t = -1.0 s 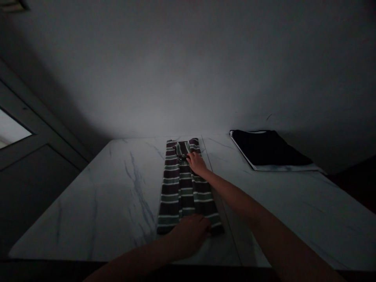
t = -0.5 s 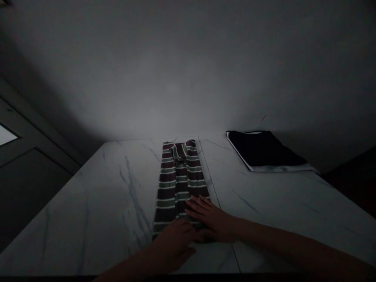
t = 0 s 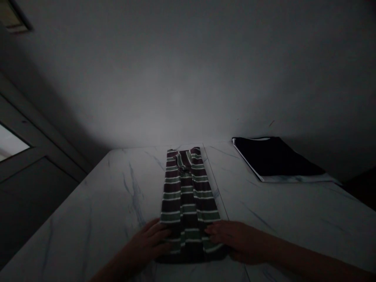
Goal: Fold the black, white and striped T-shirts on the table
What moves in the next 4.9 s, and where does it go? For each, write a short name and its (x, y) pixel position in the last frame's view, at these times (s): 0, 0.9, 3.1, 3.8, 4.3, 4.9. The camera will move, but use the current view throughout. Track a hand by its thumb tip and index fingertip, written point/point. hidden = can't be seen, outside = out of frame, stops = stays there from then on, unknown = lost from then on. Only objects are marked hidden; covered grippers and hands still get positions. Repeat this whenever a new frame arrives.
striped T-shirt: (188, 202) (186, 166) (227, 173) (263, 154) (269, 153) (269, 154)
left hand: (160, 245)/(174, 247) (169, 151)/(170, 148) (214, 169)/(209, 156) (247, 154)/(235, 150) (257, 157)/(246, 155) (262, 162)/(251, 155)
right hand: (235, 251)/(208, 242) (197, 148)/(197, 150) (244, 167)/(237, 160) (284, 150)/(287, 145) unknown

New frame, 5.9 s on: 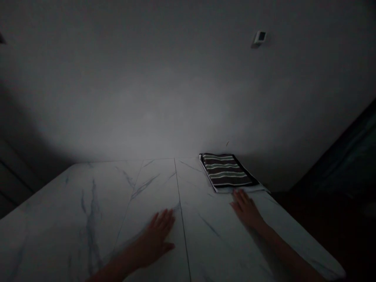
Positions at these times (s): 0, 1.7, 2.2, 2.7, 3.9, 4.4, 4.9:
striped T-shirt: (226, 171) (223, 169) (224, 170) (210, 181) (120, 186) (5, 163) (61, 182)
navy-black T-shirt: (236, 185) hidden (228, 190) (225, 176) (143, 249) stops
white T-shirt with lettering: (238, 190) (238, 190) (230, 192) hidden hidden hidden hidden
left hand: (170, 243)/(177, 220) (168, 205)/(172, 196) unknown
right hand: (232, 202)/(233, 192) (238, 177)/(235, 174) (239, 174)/(239, 169) (219, 194)/(218, 185) (136, 148)/(135, 147) (55, 174)/(57, 174) (140, 209)/(138, 209)

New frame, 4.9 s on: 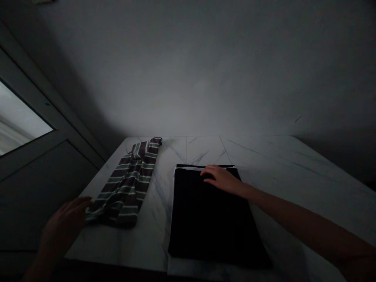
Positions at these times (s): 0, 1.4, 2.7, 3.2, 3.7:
navy-black T-shirt: (214, 217) (126, 174) (126, 217) stops
black T-shirt: hidden (217, 224) (201, 206) (105, 101) (121, 179)
white T-shirt with lettering: hidden hidden (215, 268) (215, 268) (225, 226)
left hand: (97, 209)/(104, 209) (96, 194)/(98, 196) (167, 185)/(167, 176) (70, 117)/(60, 118) unknown
right hand: (203, 183)/(201, 182) (152, 199)/(143, 201) (216, 164)/(221, 159) (165, 101)/(150, 92) (209, 183)/(205, 178)

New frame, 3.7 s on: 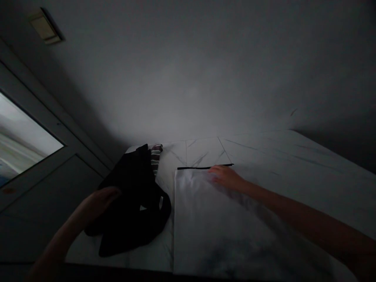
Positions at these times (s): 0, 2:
white T-shirt with lettering: (226, 223) (133, 202)
right hand: (210, 183)/(205, 178) (215, 169)/(211, 163)

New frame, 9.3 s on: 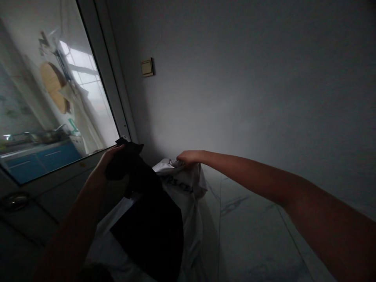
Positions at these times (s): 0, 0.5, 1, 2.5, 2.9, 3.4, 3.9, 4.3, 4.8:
white T-shirt with lettering: (185, 200) (190, 151) (250, 143) (341, 202) (283, 165) (347, 237) (328, 255) (260, 238) (251, 233)
black T-shirt: (146, 215) (161, 225) (182, 237) stops
right hand: (186, 168)/(180, 162) (208, 83)/(205, 68) (264, 66)/(261, 65) outside outside unknown

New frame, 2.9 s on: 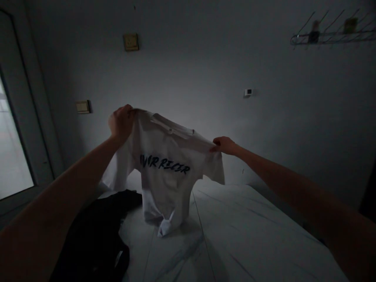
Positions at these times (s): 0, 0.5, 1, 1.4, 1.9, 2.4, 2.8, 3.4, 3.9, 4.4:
white T-shirt with lettering: (166, 172) (175, 199) (173, 212) (184, 235) (185, 238) (186, 246) (186, 264) (198, 280) (186, 260) (185, 250)
left hand: (135, 112)/(135, 114) (124, 168)/(119, 166) (128, 128)/(127, 132) (157, 189)/(157, 190) (159, 189)/(161, 189) (158, 210)/(160, 209) (122, 280)/(121, 270) outside (157, 203)/(156, 200) (126, 208)/(123, 206)
right hand: (209, 150)/(215, 148) (233, 174)/(241, 177) (229, 134)/(233, 139) (211, 187)/(214, 192) (209, 190)/(209, 191) (212, 207)/(212, 202) (252, 268)/(258, 257) unknown

